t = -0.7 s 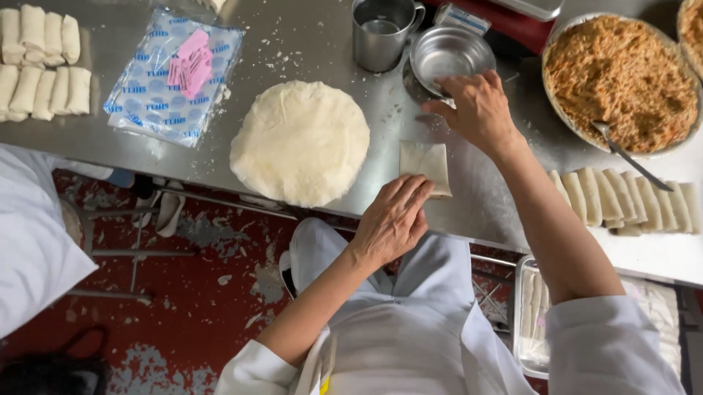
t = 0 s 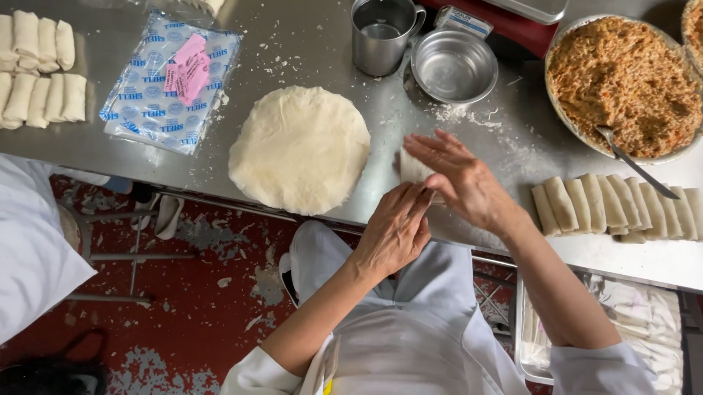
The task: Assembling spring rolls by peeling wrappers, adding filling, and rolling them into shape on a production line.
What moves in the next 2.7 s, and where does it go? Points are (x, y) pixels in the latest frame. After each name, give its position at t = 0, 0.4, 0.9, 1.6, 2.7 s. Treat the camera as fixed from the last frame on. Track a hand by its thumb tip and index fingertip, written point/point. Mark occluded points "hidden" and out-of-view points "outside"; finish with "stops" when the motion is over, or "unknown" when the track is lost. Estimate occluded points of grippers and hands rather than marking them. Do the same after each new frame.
filled spring roll wrapper: (418, 173) (432, 175) (430, 172) (431, 167) (433, 158)
left hand: (425, 219)/(432, 196) (429, 210)/(435, 174) (420, 185)/(414, 186) (415, 169)/(424, 155) (416, 173)/(434, 152)
right hand: (418, 184)/(405, 148) (452, 173)/(450, 162) (444, 187)/(444, 177) (445, 169)/(445, 161) (442, 174)/(440, 158)

